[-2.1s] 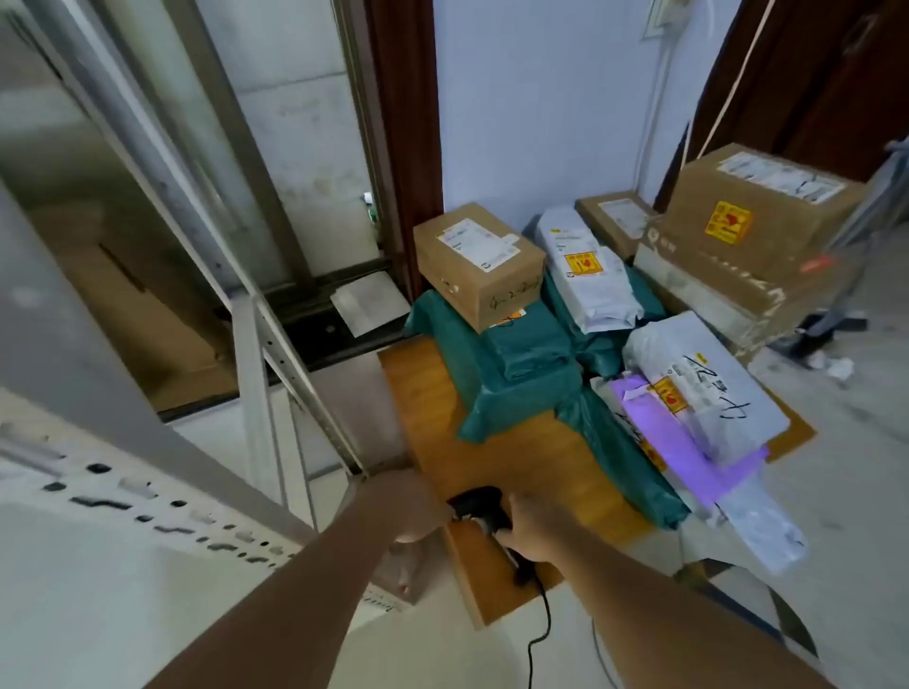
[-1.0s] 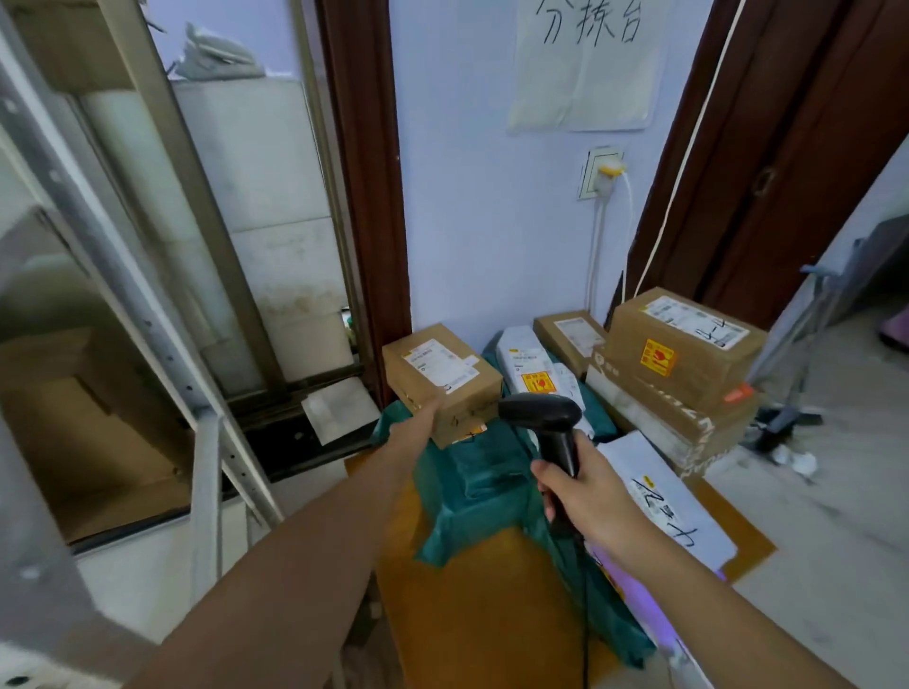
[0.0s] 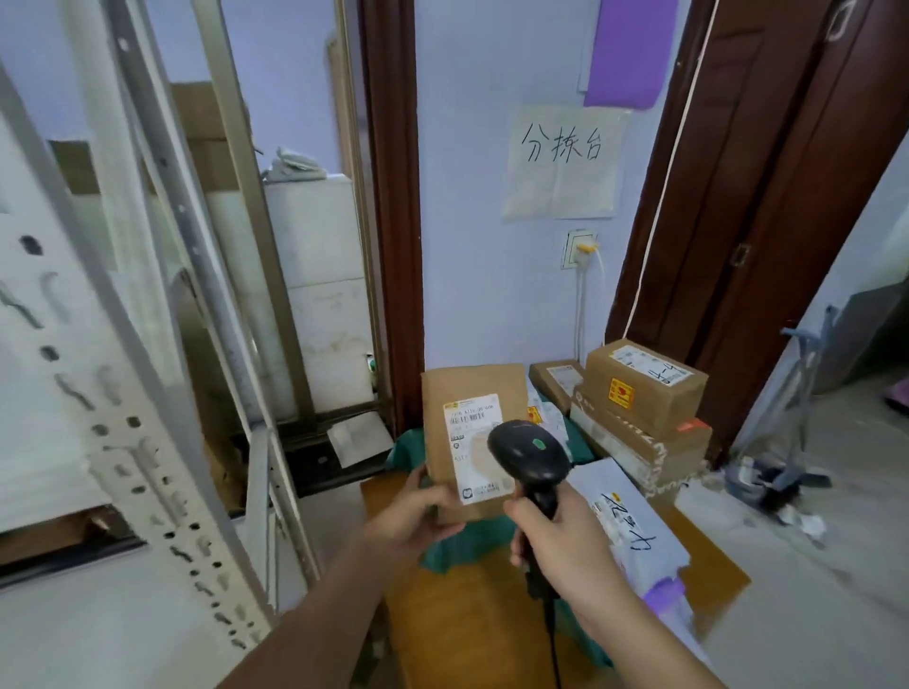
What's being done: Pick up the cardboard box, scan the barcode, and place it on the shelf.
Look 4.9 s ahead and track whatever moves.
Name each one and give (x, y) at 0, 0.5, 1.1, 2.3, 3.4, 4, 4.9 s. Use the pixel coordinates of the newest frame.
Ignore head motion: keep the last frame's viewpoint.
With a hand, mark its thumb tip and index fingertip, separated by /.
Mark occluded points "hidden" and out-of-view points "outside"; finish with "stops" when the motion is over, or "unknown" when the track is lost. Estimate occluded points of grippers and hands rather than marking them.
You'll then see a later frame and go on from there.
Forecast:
black barcode scanner: (534, 470) (554, 543) (575, 561) hidden outside outside outside
small cardboard box with white label: (476, 440) (497, 474) (499, 487) hidden outside outside outside
left hand: (466, 510)/(449, 465) (485, 574)/(460, 504) (492, 597)/(465, 514) unknown
right hand: (510, 507)/(514, 509) (525, 582)/(536, 593) (543, 605)/(551, 602) unknown

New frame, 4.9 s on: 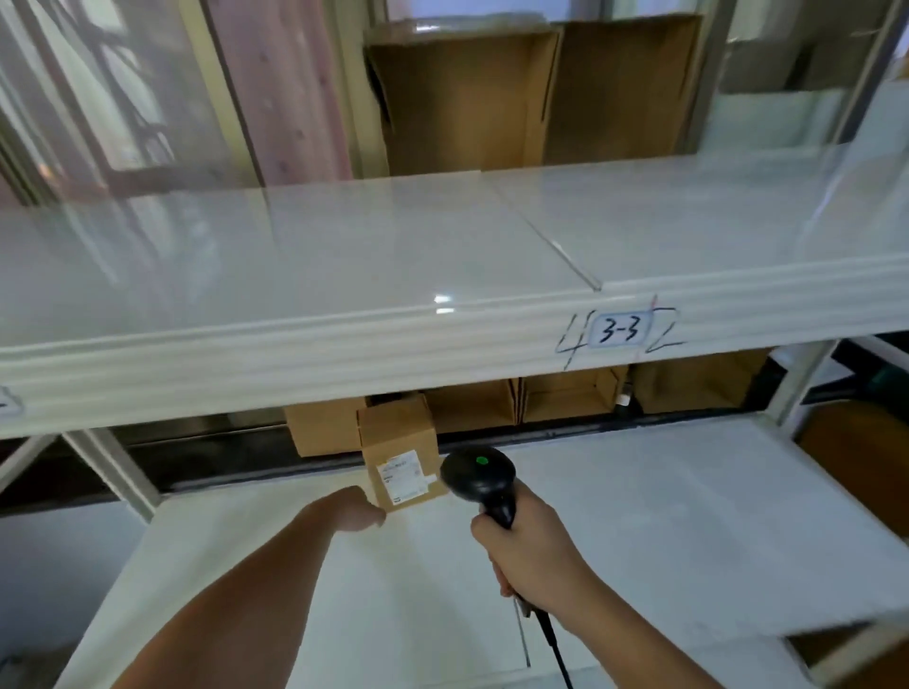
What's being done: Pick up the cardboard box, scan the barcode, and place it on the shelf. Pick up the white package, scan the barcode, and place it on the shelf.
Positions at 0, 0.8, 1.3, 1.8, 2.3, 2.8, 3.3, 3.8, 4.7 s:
black barcode scanner: (486, 486) hidden hidden hidden outside outside outside outside outside
left hand: (382, 520)/(362, 505) outside/(881, 507) outside outside outside outside outside outside outside

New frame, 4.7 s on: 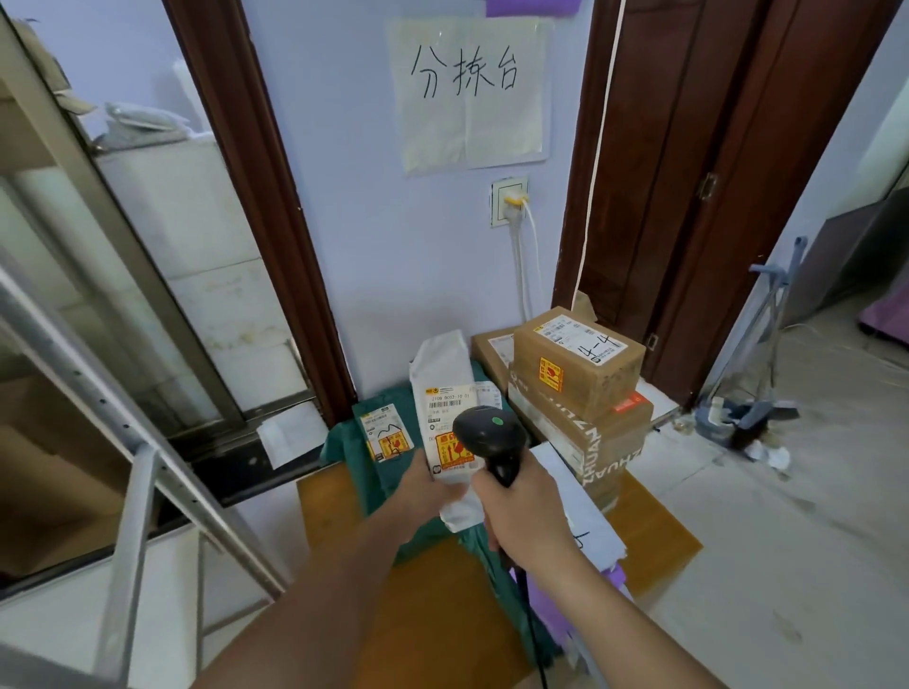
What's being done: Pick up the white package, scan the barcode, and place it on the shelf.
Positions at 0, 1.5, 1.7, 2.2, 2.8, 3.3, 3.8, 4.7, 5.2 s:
black barcode scanner: (494, 443) outside outside hidden hidden hidden hidden outside hidden
long white package with yellow sticker: (449, 430) outside outside hidden hidden hidden outside outside outside
left hand: (467, 491)/(452, 454) outside outside unknown
right hand: (474, 472)/(480, 471) outside outside unknown

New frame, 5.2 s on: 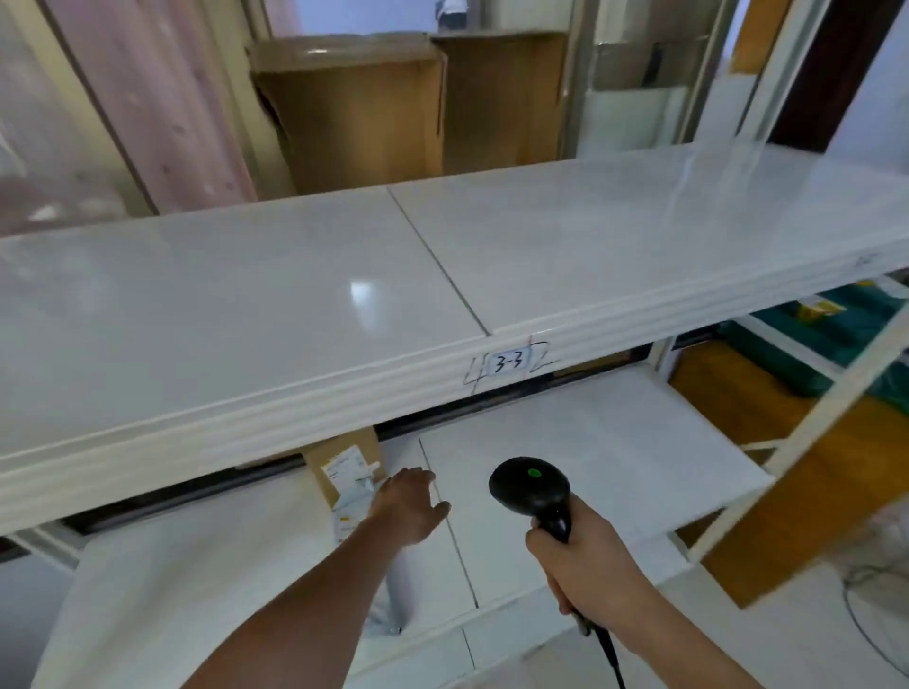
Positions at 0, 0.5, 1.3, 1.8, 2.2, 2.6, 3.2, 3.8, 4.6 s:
black barcode scanner: (537, 497) outside outside outside outside outside outside outside outside
left hand: (448, 499)/(429, 469) (817, 452)/(767, 405) outside outside outside outside outside outside outside
right hand: (537, 539)/(538, 537) outside outside outside outside outside outside outside outside

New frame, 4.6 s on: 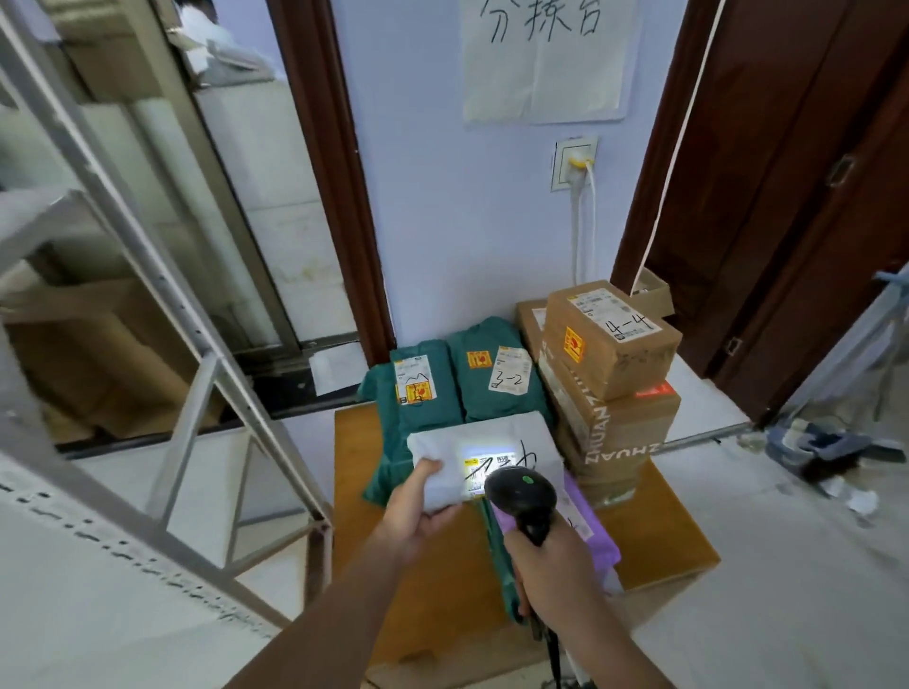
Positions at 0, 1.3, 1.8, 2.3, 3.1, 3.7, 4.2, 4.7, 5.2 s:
black barcode scanner: (524, 504) (431, 650) outside outside outside outside outside outside outside
white package with black handwriting: (483, 459) (376, 572) outside outside outside outside outside outside outside
left hand: (445, 469)/(448, 477) (329, 607)/(341, 595) outside outside outside outside outside outside outside
right hand: (507, 539)/(514, 544) outside outside outside outside outside outside outside outside

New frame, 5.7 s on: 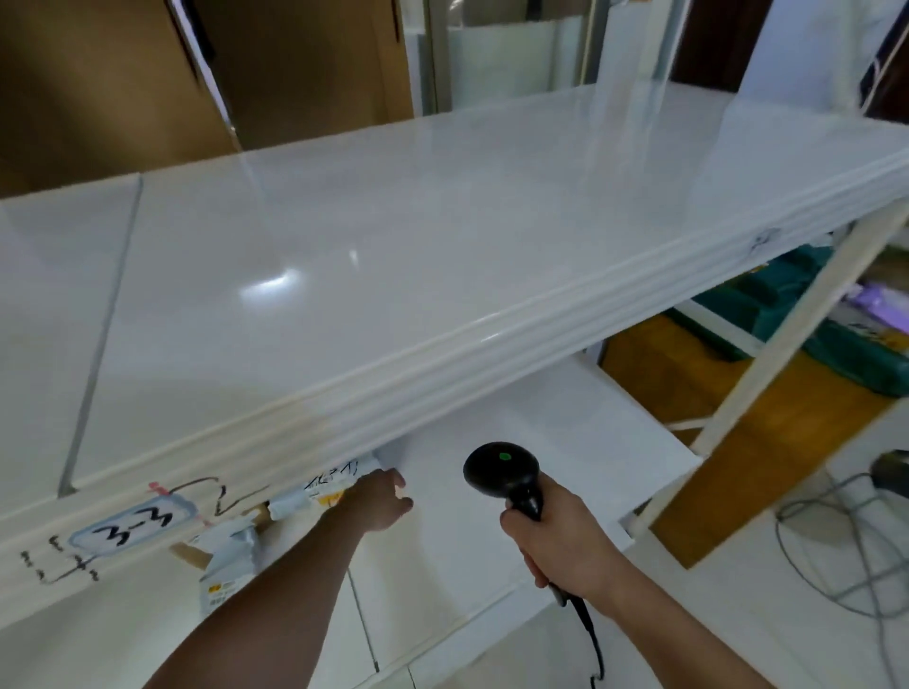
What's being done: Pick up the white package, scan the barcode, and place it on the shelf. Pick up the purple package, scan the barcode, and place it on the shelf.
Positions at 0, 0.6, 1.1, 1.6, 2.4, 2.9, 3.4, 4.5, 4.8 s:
black barcode scanner: (508, 479) outside outside outside outside outside outside outside outside
purple package with white label: (883, 304) (883, 304) (883, 304) (883, 304) outside outside outside outside outside
left hand: (412, 499)/(402, 488) (754, 422)/(723, 396) outside (901, 344)/(901, 336) (877, 320)/(857, 331) outside/(889, 291) outside/(907, 294) outside outside
right hand: (511, 520)/(513, 517) outside outside outside outside outside outside outside outside

